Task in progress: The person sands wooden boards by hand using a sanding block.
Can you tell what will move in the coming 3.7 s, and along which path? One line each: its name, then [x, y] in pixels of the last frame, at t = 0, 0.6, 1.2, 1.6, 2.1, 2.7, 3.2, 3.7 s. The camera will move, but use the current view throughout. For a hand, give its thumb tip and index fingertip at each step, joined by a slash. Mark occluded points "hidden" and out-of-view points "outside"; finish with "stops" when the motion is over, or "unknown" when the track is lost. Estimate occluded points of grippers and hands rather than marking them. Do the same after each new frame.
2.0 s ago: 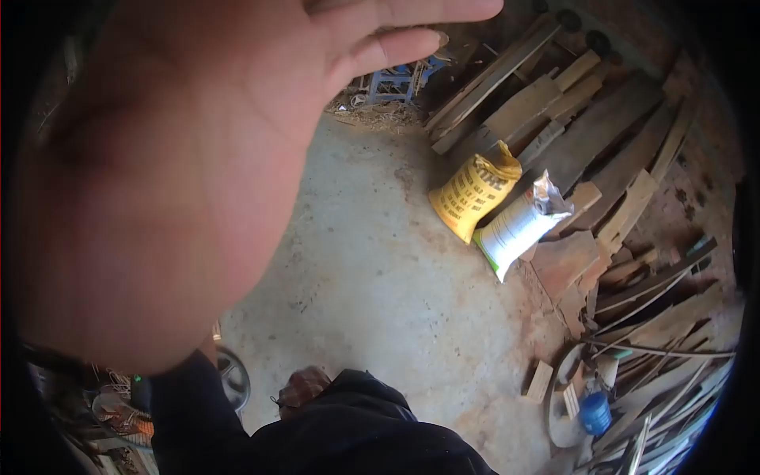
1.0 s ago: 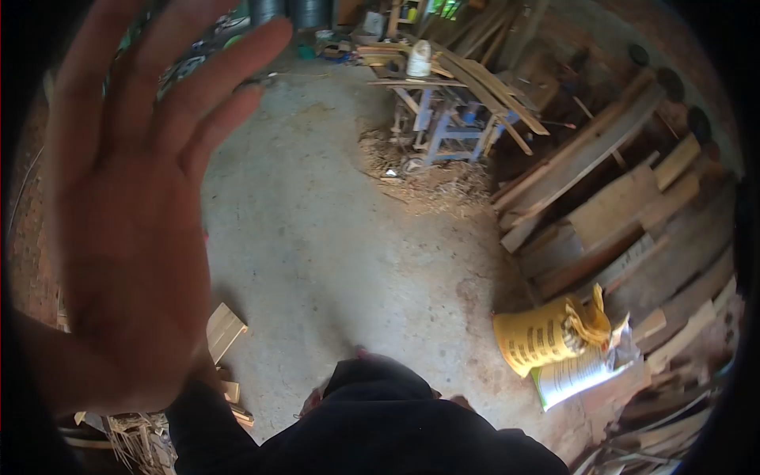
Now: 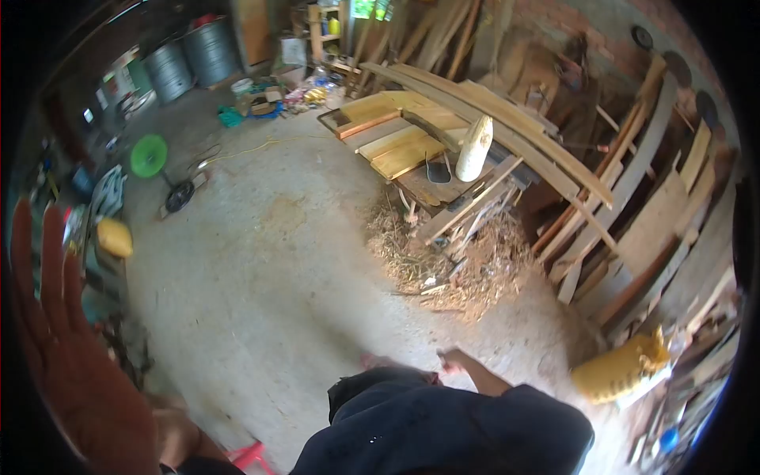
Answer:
right hand: [433, 351]/[440, 365] [212, 237]/[216, 249] [146, 202]/[150, 212] [96, 233]/[100, 238] [75, 254]/[76, 251] [92, 237]/[93, 231] [156, 266]/[162, 266] [157, 204]/[161, 202]

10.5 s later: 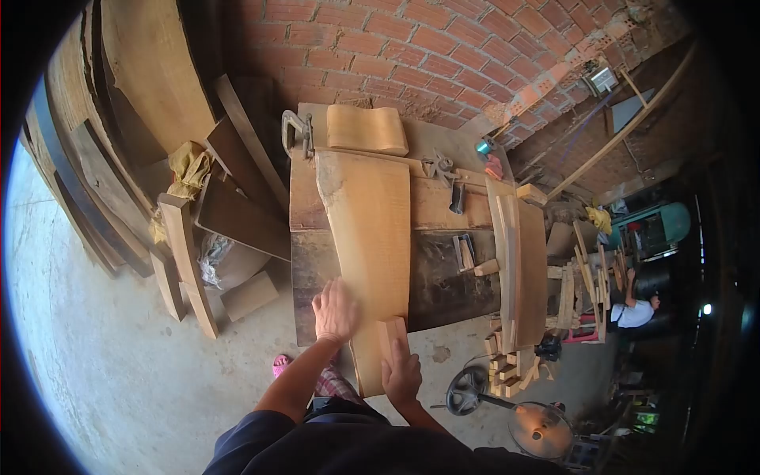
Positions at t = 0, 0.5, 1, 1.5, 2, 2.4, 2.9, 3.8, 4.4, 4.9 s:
wooden sanding block: [393, 341] [395, 164] [388, 310] [388, 198] [390, 254] [388, 207] [392, 250] [393, 247] [394, 326] [404, 174]
right hand: [382, 358]/[396, 336] [386, 187]/[397, 157] [378, 329]/[391, 303] [379, 223]/[392, 191] [381, 276]/[394, 247] [380, 232]/[393, 201] [383, 272]/[396, 243] [384, 268]/[396, 240] [384, 344]/[397, 319] [397, 197]/[408, 167]

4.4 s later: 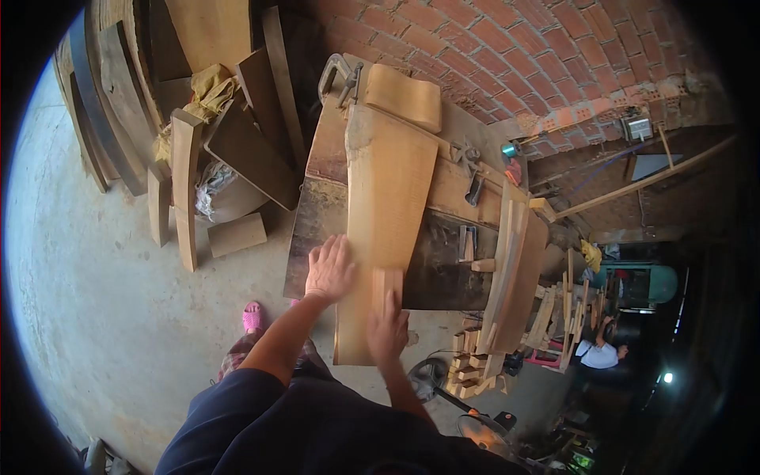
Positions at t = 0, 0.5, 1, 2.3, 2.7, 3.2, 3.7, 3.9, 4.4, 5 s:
wooden sanding block: [387, 294] [434, 147] [390, 261] [366, 165] [377, 299] [411, 135] [381, 298] [395, 222] [393, 185] [384, 261]
left hand: [353, 267]/[342, 237] [356, 266]/[343, 236] [356, 264]/[345, 236] [351, 305]/[346, 255] [349, 306]/[344, 257] [348, 306]/[343, 258] [352, 306]/[345, 256] [352, 305]/[344, 257] [352, 304]/[346, 255] [356, 251]/[343, 218]
right hand: [373, 310]/[394, 287] [421, 167]/[441, 142] [376, 281]/[399, 254] [355, 177]/[370, 144] [362, 297]/[389, 278] [399, 135]/[420, 123] [364, 305]/[393, 287] [383, 232]/[410, 209] [382, 198]/[407, 170] [367, 273]/[390, 250]

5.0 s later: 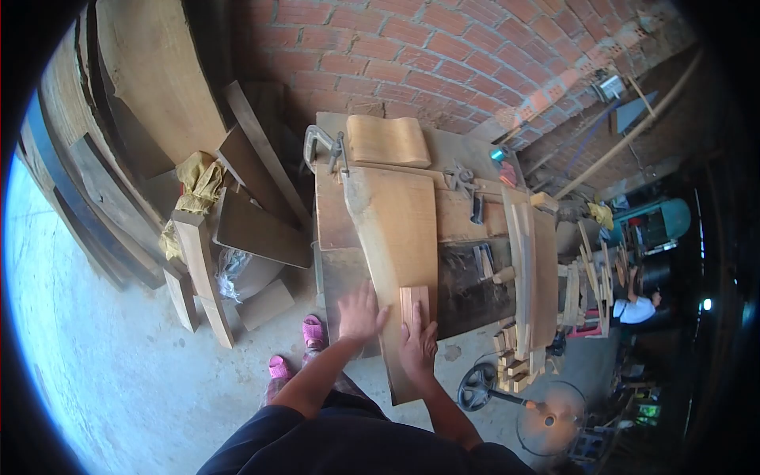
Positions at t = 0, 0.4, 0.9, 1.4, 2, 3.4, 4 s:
wooden sanding block: [414, 311] [376, 176] [407, 372] [374, 180] [407, 343] [410, 279] [408, 270]
right hand: [403, 327]/[419, 302] [370, 202]/[379, 169] [397, 384]/[410, 365] [370, 205]/[376, 172] [393, 361]/[406, 338] outside [400, 296]/[419, 272]

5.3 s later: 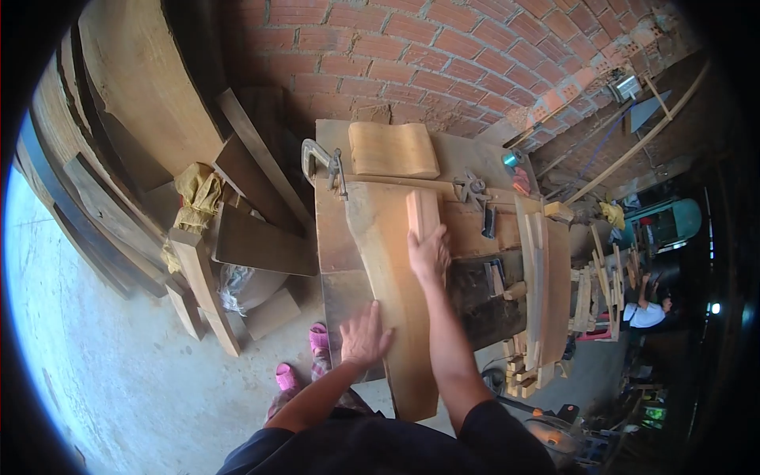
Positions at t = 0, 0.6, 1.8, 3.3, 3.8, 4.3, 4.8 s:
wooden sanding block: [424, 218] [424, 384] [428, 422] [424, 398] [431, 380] [435, 293] [434, 382]
right hand: [411, 237]/[438, 234] [410, 393]/[435, 391] [414, 434]/[439, 429] [413, 411]/[429, 393] [422, 397]/[439, 378] [427, 312]/[443, 285] [425, 397]/[440, 380]

